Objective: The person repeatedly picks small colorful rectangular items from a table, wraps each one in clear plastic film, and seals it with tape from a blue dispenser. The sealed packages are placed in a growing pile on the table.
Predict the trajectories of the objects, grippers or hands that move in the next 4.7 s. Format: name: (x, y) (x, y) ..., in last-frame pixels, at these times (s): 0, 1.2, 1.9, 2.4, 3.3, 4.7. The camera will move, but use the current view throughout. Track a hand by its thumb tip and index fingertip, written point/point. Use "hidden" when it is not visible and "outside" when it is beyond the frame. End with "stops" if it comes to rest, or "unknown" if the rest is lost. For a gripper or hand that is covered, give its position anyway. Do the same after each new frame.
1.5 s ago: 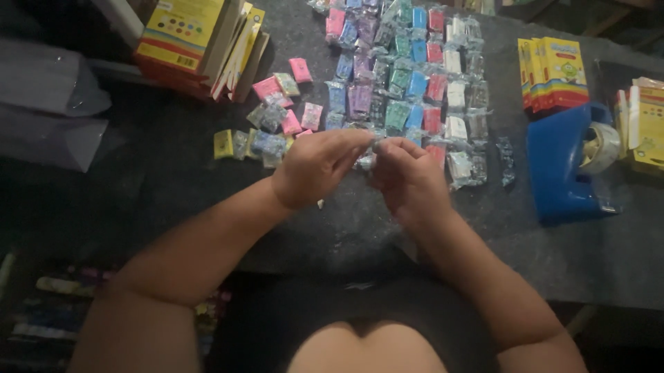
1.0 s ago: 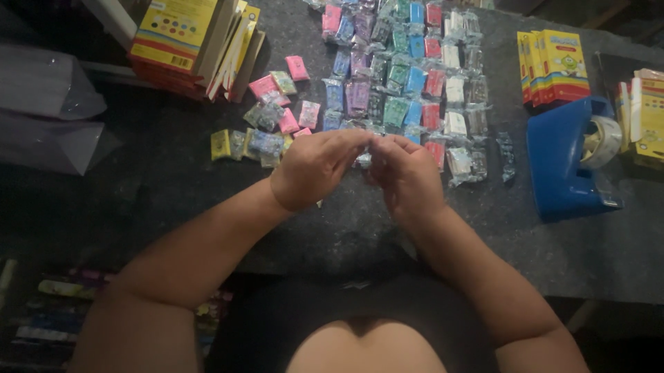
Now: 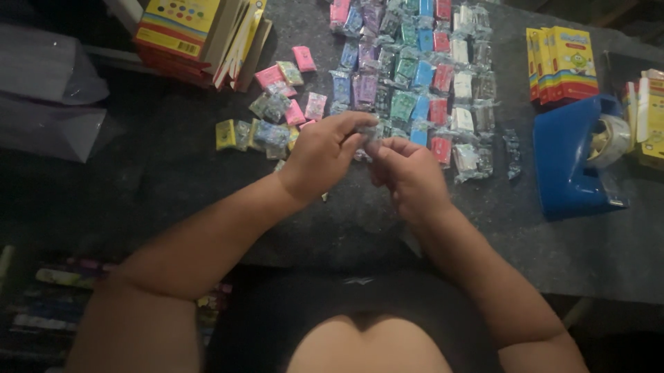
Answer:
dark gray-green clay packet: (371, 138) (366, 127) (301, 66) hidden hidden hidden
purple clay packet: (366, 88) (366, 88) (366, 88) (361, 88) (346, 116) (343, 111)
left hand: (362, 136)/(377, 119) (363, 133)/(363, 109) (308, 88)/(300, 41) (316, 107)/(303, 68) (346, 103)/(349, 94) (338, 94)/(341, 82)
right hand: (369, 147)/(370, 152) (360, 140)/(376, 162) (404, 118)/(405, 107) (348, 103)/(375, 109) (342, 138)/(343, 127) (341, 136)/(346, 121)

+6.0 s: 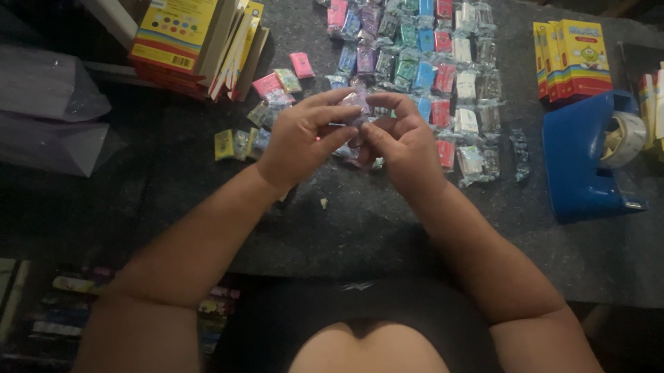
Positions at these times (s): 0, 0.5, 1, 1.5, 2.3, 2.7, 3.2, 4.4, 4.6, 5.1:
purple clay packet: (356, 108) (360, 124) (360, 129) (360, 130) (360, 140) (349, 143) (346, 150) (350, 133) (351, 130) (356, 127)
left hand: (352, 128)/(357, 103) (357, 142)/(360, 105) (353, 133)/(367, 116) (352, 126)/(367, 116) (362, 137)/(368, 130) (354, 123)/(359, 123) (348, 120)/(348, 122) (351, 121)/(351, 116) (354, 123)/(354, 116) (356, 127)/(356, 119)
right hand: (369, 129)/(371, 100) (369, 136)/(364, 119) (365, 132)/(369, 124) (365, 126)/(376, 105) (365, 135)/(369, 124) (353, 132)/(348, 119) (353, 140)/(344, 138) (352, 148)/(358, 142) (349, 136)/(361, 134) (362, 134)/(367, 125)

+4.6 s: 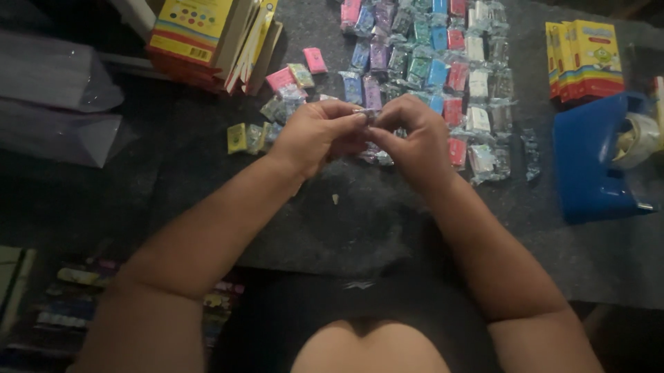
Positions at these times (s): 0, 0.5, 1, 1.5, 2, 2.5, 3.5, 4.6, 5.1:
purple clay packet: (364, 126) (369, 123) (358, 112) (364, 121) (362, 123) (360, 123) (377, 131) stops
strip of clear tape: hidden hidden hidden (637, 183) (645, 183) (638, 208) (393, 163) (385, 139) hidden
left hand: (367, 119)/(367, 113) (370, 123)/(370, 115) (366, 115)/(367, 111) (371, 124)/(374, 117) (371, 125)/(372, 121) (368, 126)/(370, 120) (382, 140)/(381, 123) stops
right hand: (363, 132)/(375, 130) (376, 130)/(380, 121) (577, 103)/(578, 120) (655, 185)/outside outside (640, 214)/(646, 218) (399, 155)/(392, 156) (389, 141)/(388, 149) (384, 139)/(381, 153)

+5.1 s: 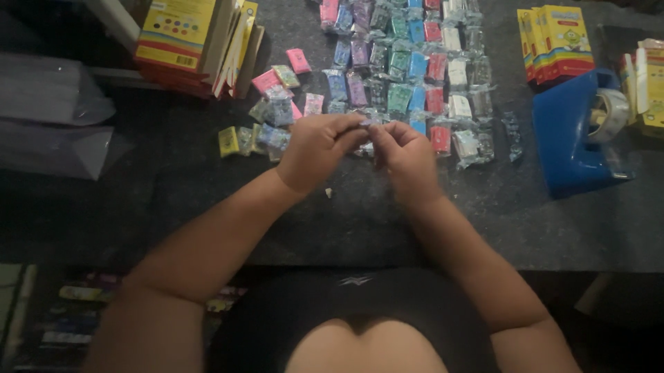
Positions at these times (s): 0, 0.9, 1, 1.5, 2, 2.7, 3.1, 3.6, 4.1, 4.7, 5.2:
purple clay packet: (366, 126) (363, 126) (363, 125) (360, 129) (354, 137) (280, 122) (234, 113) stops
dark blue clay packet: hidden hidden hidden hidden hidden (349, 129) (350, 128) (353, 127) (350, 125) (350, 115) (347, 123)
strip of clear tape: hidden hidden hidden hidden hidden hidden (620, 159) (610, 161) (623, 156) (617, 181) (618, 182)
left hand: (368, 129)/(368, 118) (360, 123)/(367, 121) (357, 122)/(365, 123) (358, 124)/(365, 128) (341, 115)/(351, 122) (304, 114)/(294, 112) (352, 131)/(335, 118) (353, 134)/(349, 115) (351, 126)/(356, 117) (354, 103)/(353, 100) (351, 110)/(347, 107)
right hand: (370, 130)/(369, 144) (364, 129)/(369, 160) (367, 129)/(371, 160) (354, 143)/(376, 162) (338, 171)/(364, 177) (390, 187)/(407, 193) (647, 158)/(646, 158) (615, 155)/(621, 158) (638, 156)/(637, 158) (621, 184)/(633, 191) (623, 189)/(631, 190)

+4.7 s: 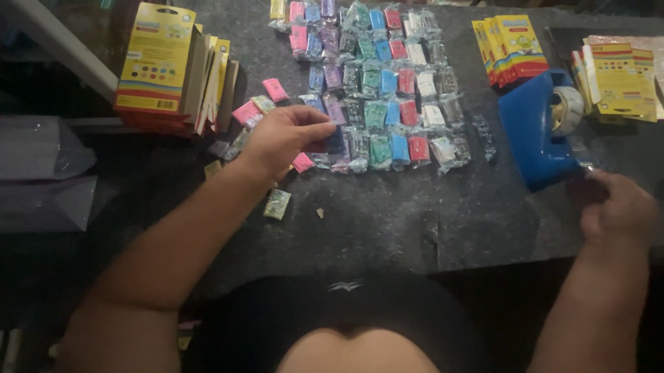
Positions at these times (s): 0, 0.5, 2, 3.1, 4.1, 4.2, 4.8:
dark blue clay packet: (332, 140) (330, 147) (349, 153) (340, 138) (336, 149) (340, 151) (343, 151)
left hand: (335, 128)/(333, 126) (332, 134)/(328, 132) (338, 135)/(330, 135) (325, 126)/(321, 123) (333, 145)/(345, 130) (338, 147)/(353, 133) (352, 180)/(360, 139)
right hand: (590, 171)/(601, 176) (593, 175)/(599, 175) (381, 180)/(407, 124) (352, 157)/(369, 115) (331, 177)/(328, 163) (340, 173)/(352, 142) (348, 164)/(385, 106)

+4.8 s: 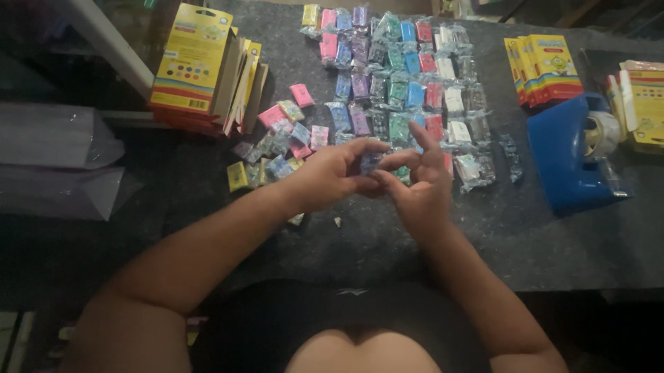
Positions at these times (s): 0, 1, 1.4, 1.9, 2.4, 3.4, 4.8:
left hand: (376, 192)/(388, 152) (373, 177)/(378, 124) (364, 172)/(372, 160) (366, 178)/(372, 150) (366, 157)/(381, 147) (362, 165)/(381, 154) (364, 164)/(370, 149)
right hand: (374, 176)/(417, 121) (380, 169)/(407, 120) (365, 180)/(396, 126) (374, 170)/(408, 120) (391, 175)/(386, 164) (387, 165)/(383, 171) (373, 156)/(370, 176)

